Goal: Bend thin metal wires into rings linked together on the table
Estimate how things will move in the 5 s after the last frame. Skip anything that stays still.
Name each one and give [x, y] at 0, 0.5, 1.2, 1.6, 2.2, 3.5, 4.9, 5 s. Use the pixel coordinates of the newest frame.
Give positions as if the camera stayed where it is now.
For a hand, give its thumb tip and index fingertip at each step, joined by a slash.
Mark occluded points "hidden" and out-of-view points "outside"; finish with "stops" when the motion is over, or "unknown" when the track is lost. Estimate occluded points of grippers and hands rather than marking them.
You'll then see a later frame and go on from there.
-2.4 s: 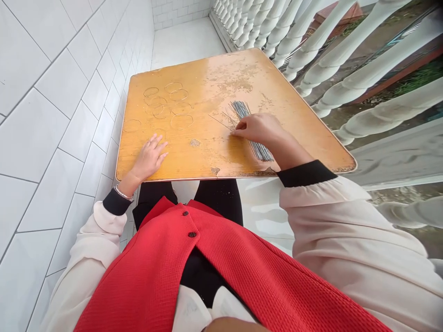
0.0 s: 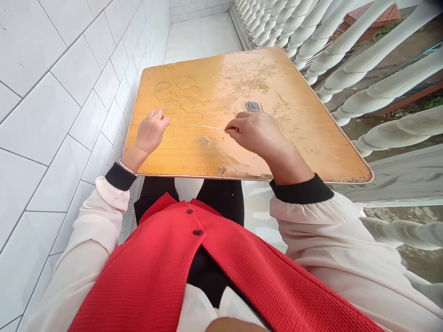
thin metal wire: [199, 126] [195, 114] [188, 114] [188, 116] [187, 98] [189, 101] [188, 98] [186, 102]
right hand: [229, 128]/[224, 136] [224, 127]/[223, 132] [217, 132]/[217, 134] [219, 133]/[215, 136] [203, 127]/[206, 130] [199, 125]/[202, 128] [190, 130]/[193, 130] [190, 131]/[192, 131]

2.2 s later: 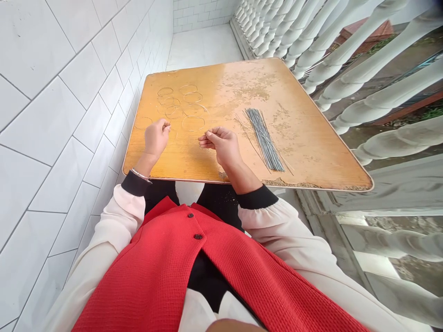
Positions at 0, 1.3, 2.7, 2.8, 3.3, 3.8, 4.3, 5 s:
thin metal wire: [190, 103] [191, 106] [190, 103] [189, 107] [184, 113] [186, 127] [184, 135] [187, 137]
left hand: [167, 128]/[170, 130] [179, 130]/[177, 130] [184, 133]/[183, 133] [184, 133]/[182, 133] [168, 126]/[167, 124] [181, 125]/[177, 128] [189, 130]/[177, 135] [192, 131]/[184, 134]
right hand: [204, 132]/[207, 135] [201, 129]/[203, 133] [191, 135]/[194, 135] [191, 135]/[194, 135] [195, 138]/[199, 139] [192, 143]/[194, 143] [191, 134]/[188, 138] [192, 135]/[190, 140]

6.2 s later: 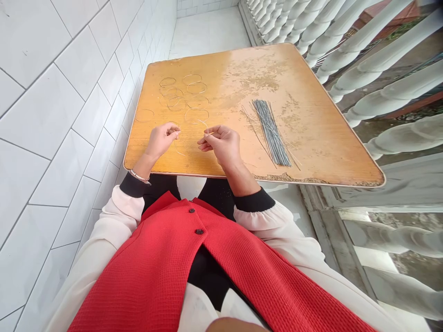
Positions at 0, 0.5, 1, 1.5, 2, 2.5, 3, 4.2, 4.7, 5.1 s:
thin metal wire: [192, 121] [191, 134] [191, 137] [191, 136] [191, 140] [191, 138] [193, 136] [193, 143] [191, 147] [190, 147]
left hand: [177, 132]/[180, 132] [184, 129]/[185, 135] [183, 125]/[185, 132] [183, 123]/[185, 131] [188, 129]/[191, 131] [188, 126]/[191, 132] [188, 123]/[190, 117] [183, 129]/[185, 137] [185, 133]/[190, 140] [182, 135]/[188, 138]
right hand: [200, 135]/[205, 135] [198, 133]/[195, 135] [196, 131]/[199, 135] [195, 134]/[198, 137] [196, 132]/[195, 137] [199, 127]/[196, 132] [200, 125]/[198, 130] [198, 127]/[194, 131] [195, 132]/[191, 136] [195, 134]/[191, 137]

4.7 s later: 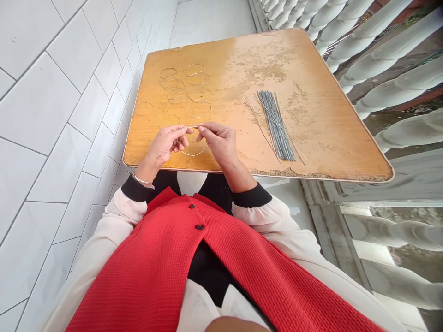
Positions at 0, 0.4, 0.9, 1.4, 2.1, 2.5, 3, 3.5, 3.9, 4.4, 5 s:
thin metal wire: [192, 141] [191, 141] [190, 142] [194, 123] [190, 133] [192, 129] [193, 127] [194, 125] [194, 126] [192, 128] [187, 135]
left hand: [186, 127]/[191, 134] [183, 129]/[189, 132] [186, 136]/[188, 134] [181, 125]/[180, 127] [191, 131]/[189, 134] [185, 127]/[184, 131] [181, 121]/[183, 131] [182, 123]/[185, 132] [181, 122]/[184, 132] [185, 127]/[185, 132] [195, 117]/[193, 127]
right hand: [196, 125]/[192, 130] [196, 128]/[193, 131] [194, 131]/[191, 133] [207, 113]/[203, 118] [194, 129]/[191, 132] [194, 131]/[195, 132] [198, 135]/[197, 131] [196, 135]/[197, 133] [205, 125]/[201, 131] [199, 129]/[200, 132] [191, 140]/[193, 136]

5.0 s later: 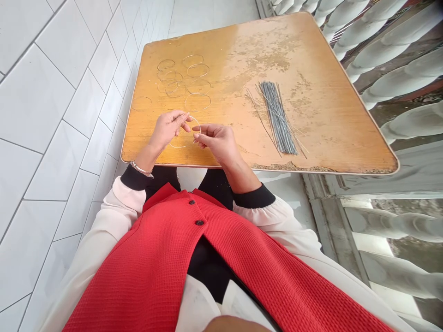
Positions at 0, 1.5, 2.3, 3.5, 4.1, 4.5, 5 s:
thin metal wire: [186, 130] [191, 123] [192, 119] [194, 114] [192, 118] [193, 126] [198, 130]
left hand: [193, 111]/[191, 121] [186, 104]/[188, 121] [179, 103]/[190, 121] [179, 121]/[182, 126] [175, 123]/[182, 126] [182, 125]/[185, 129] [184, 137]/[188, 132]
right hand: [190, 135]/[192, 131] [196, 117]/[197, 126] [199, 125]/[199, 123] [205, 119]/[207, 121] [201, 124]/[201, 124] [198, 133]/[200, 128] [215, 134]/[215, 133]

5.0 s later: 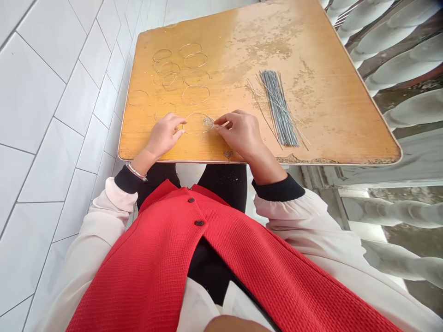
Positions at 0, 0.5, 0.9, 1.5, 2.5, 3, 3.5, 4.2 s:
thin metal wire: [197, 125] [192, 118] [189, 113] [189, 113] [193, 111] stops
left hand: [182, 131]/[186, 127] [182, 129]/[184, 132] [165, 115]/[168, 115] [178, 125]/[183, 124] [189, 118]/[191, 122] [189, 117]/[192, 125] stops
right hand: [213, 128]/[214, 127] [198, 128]/[197, 130] [252, 100]/[248, 99] [287, 112]/[284, 110] [199, 115]/[195, 117] [197, 115]/[196, 123] stops

